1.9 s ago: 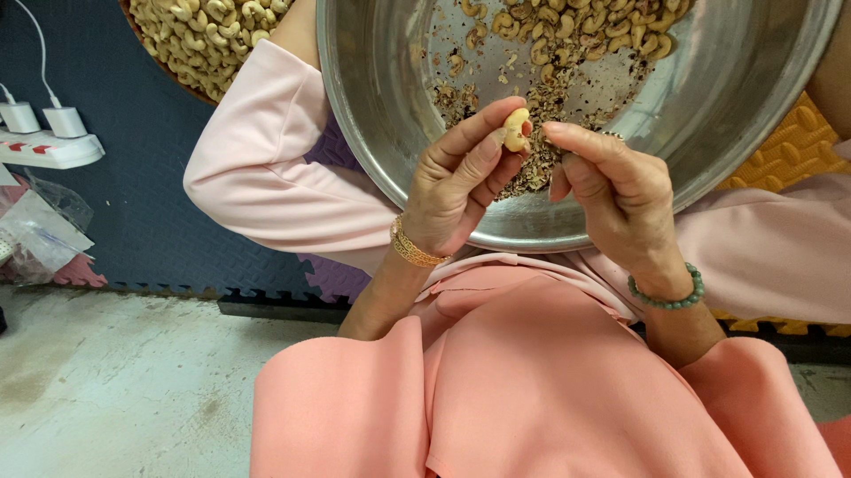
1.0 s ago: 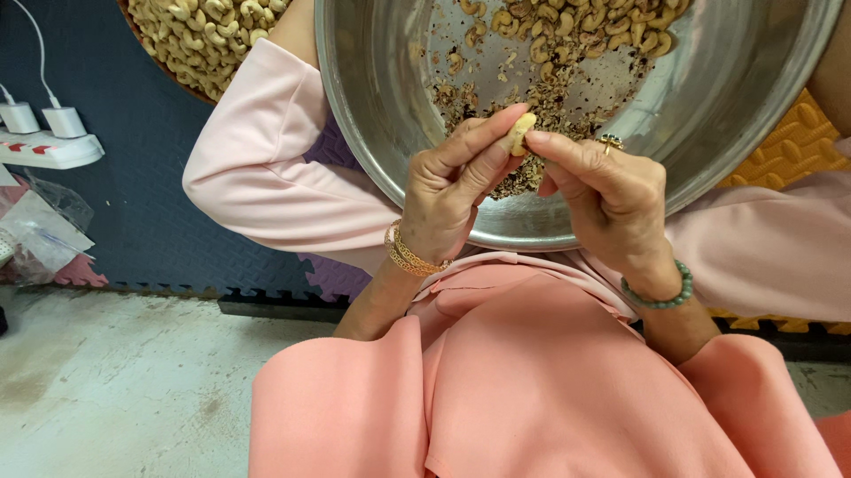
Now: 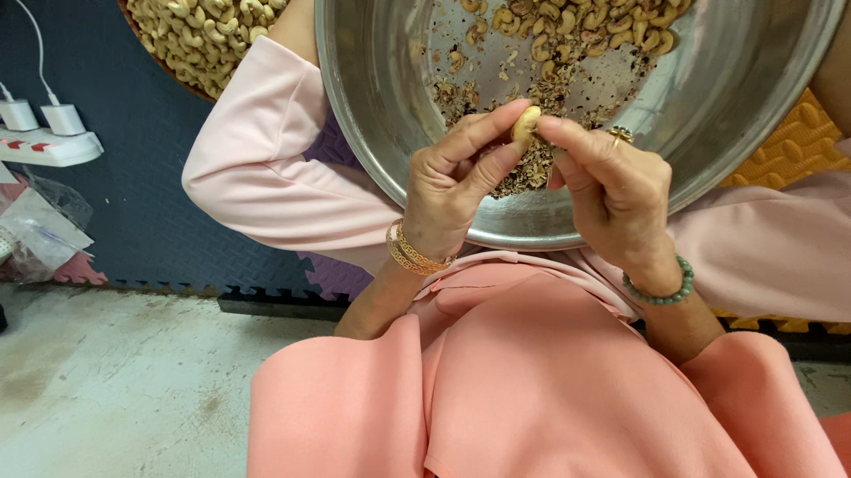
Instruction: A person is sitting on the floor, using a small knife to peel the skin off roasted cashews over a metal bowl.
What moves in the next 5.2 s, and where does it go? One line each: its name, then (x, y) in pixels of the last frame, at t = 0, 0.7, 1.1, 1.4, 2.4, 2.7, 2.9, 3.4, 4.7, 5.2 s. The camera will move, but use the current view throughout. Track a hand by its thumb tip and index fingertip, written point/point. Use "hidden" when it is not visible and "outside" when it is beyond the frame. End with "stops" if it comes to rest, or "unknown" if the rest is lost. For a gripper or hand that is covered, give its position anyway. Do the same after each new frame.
small dark-handled knife: hidden hidden (573, 140) (539, 151) (544, 152) (538, 150) (546, 146) (564, 137) hidden hidden
left hand: (518, 150)/(513, 102) (523, 155)/(518, 110) (503, 143)/(511, 105) (500, 139)/(512, 100) (506, 142)/(514, 107) (507, 143)/(515, 105) (506, 141)/(514, 104) (498, 144)/(510, 94) (512, 143)/(526, 103) (512, 144)/(526, 102)
right hand: (562, 151)/(538, 125) (556, 140)/(529, 116) (572, 144)/(555, 121) (548, 160)/(531, 140) (546, 157)/(531, 134) (549, 151)/(531, 131) (551, 146)/(529, 125) (573, 140)/(552, 115) (564, 163)/(541, 138) (563, 158)/(539, 140)

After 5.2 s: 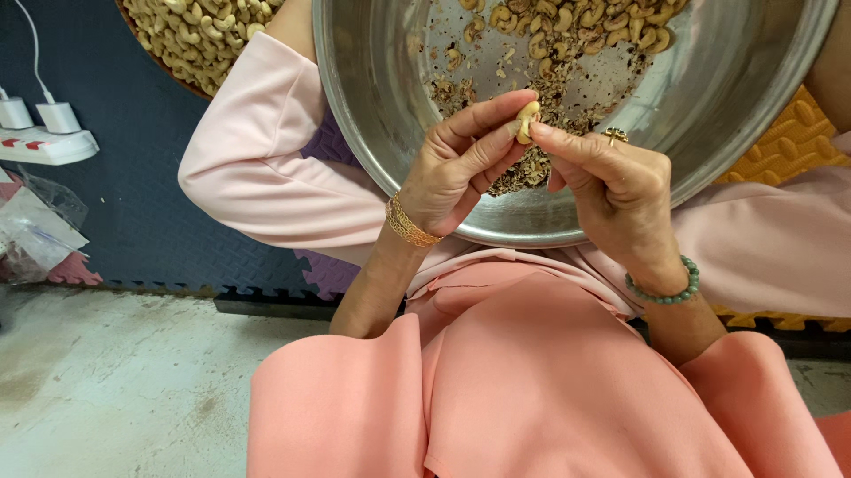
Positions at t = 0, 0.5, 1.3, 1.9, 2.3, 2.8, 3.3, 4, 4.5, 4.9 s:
small dark-handled knife: hidden hidden (547, 143) (546, 144) (550, 143) (554, 141) (548, 141) (675, 198) (588, 148) (562, 150)
right hand: (560, 152)/(537, 134) (563, 145)/(539, 129) (564, 150)/(545, 125) (563, 143)/(540, 130) (564, 137)/(541, 130) (562, 148)/(548, 113) (553, 146)/(537, 122) (583, 143)/(546, 116) (581, 150)/(566, 122) (573, 155)/(551, 130)

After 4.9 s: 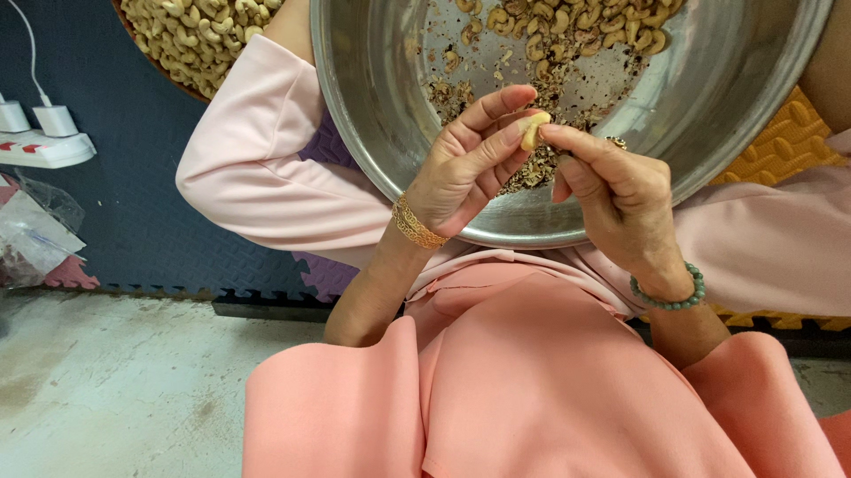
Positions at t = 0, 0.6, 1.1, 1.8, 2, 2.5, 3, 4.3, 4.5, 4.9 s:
pale cashew nut: (533, 127) (532, 113) (534, 109) (541, 113) (539, 109) (541, 113) (539, 122) (542, 113) stops
small dark-handled knife: (558, 151) (553, 141) (555, 136) (569, 137) (564, 135) (570, 134) (606, 128) hidden hidden (559, 144)
right hand: (570, 157)/(548, 132) (561, 157)/(552, 123) (565, 148)/(556, 116) (579, 146)/(564, 117) (573, 148)/(563, 115) (576, 141)/(568, 118) (606, 141)/(587, 108) (569, 155)/(556, 124) (566, 151)/(555, 124) (566, 154)/(560, 118)

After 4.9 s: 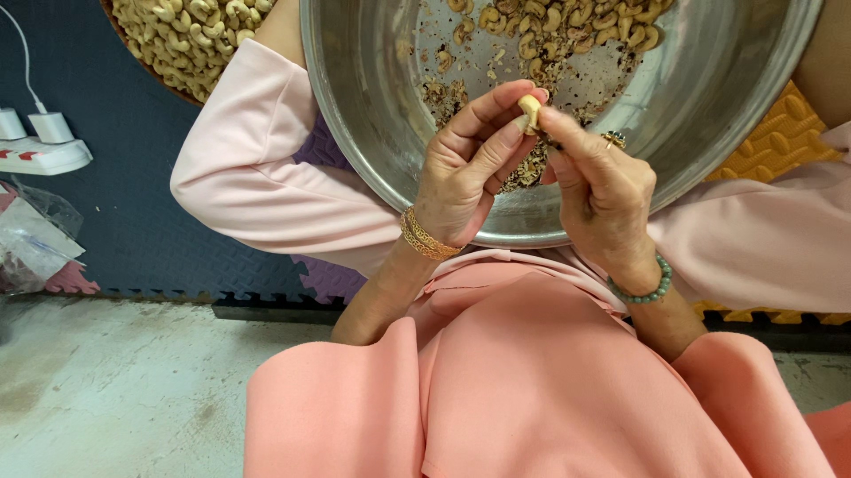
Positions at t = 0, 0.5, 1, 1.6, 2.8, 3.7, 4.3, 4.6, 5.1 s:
pale cashew nut: (529, 112) (532, 112) (529, 110) (529, 117) (510, 114) (518, 125) (519, 123) (519, 125) (523, 132)
left hand: (520, 132)/(524, 88) (519, 131)/(525, 87) (519, 130)/(522, 87) (516, 135)/(521, 92) (492, 123)/(508, 78) (506, 129)/(520, 96) (505, 126)/(519, 101) (506, 128)/(519, 103) (511, 136)/(522, 107)
right hand: (558, 153)/(552, 117) (566, 151)/(555, 116) (560, 148)/(549, 124) (561, 141)/(546, 124) (576, 146)/(559, 120) (551, 159)/(536, 129) (545, 157)/(526, 126) (549, 155)/(529, 124) (552, 150)/(533, 122)

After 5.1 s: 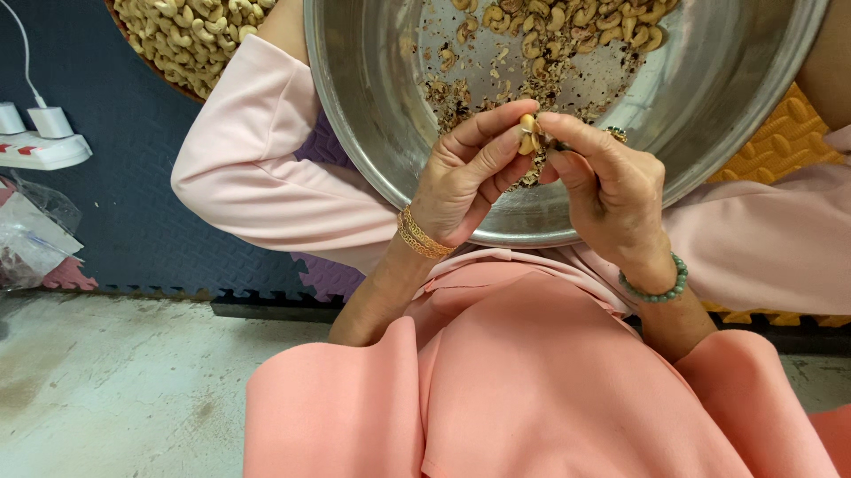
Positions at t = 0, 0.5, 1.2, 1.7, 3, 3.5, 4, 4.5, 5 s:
pale cashew nut: (527, 133) (495, 134) (478, 127) hidden hidden hidden hidden hidden hidden
cashew nut with brown skin: hidden hidden hidden hidden (519, 59) (535, 89) (537, 98) (525, 109) (523, 121)
small dark-handled knife: (553, 143) (567, 145) (584, 147) (612, 137) (555, 99) (567, 113) (558, 110) (559, 127) (552, 139)
left hand: (515, 136)/(526, 107) (480, 139)/(506, 106) (458, 121)/(490, 114) unknown
right hand: (556, 151)/(538, 122) (597, 140)/(574, 117) (555, 152)/(562, 118) (585, 134)/(582, 148) (557, 119)/(549, 76) (567, 128)/(562, 77) (563, 128)/(563, 86) (558, 142)/(551, 93) (556, 152)/(546, 108)

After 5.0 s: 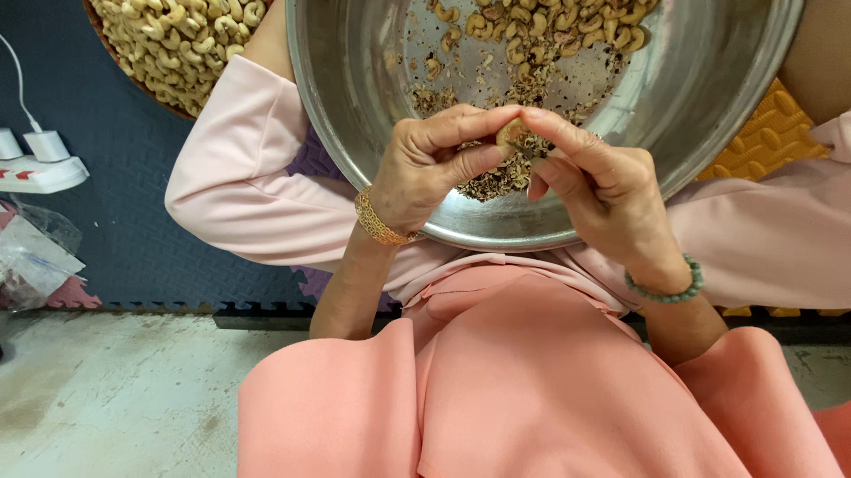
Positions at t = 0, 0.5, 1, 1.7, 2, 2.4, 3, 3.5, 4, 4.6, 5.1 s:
cashew nut with brown skin: (509, 134) (506, 124) (504, 123) (496, 121) (500, 128) (500, 132) (503, 126) (502, 129) (507, 129) (490, 128) (495, 129)
small dark-handled knife: (540, 151) (522, 145) (524, 145) (527, 144) (524, 139) hidden hidden hidden hidden (548, 131) (525, 138)
left hand: (502, 159)/(510, 114) (505, 152)/(508, 109) (498, 151)/(505, 111) (492, 147)/(498, 99) (487, 142)/(497, 103) (484, 138)/(493, 105) (484, 135)/(493, 103) (486, 136)/(495, 103) (492, 137)/(498, 106) (477, 133)/(487, 104) (496, 157)/(495, 107)
right hand: (544, 164)/(531, 120) (541, 152)/(529, 122) (542, 150)/(512, 132) (538, 157)/(529, 116) (535, 153)/(525, 117) (538, 151)/(521, 119) (547, 140)/(523, 114) (553, 142)/(525, 116) (549, 135)/(526, 113) (550, 140)/(538, 108) (548, 150)/(528, 112)

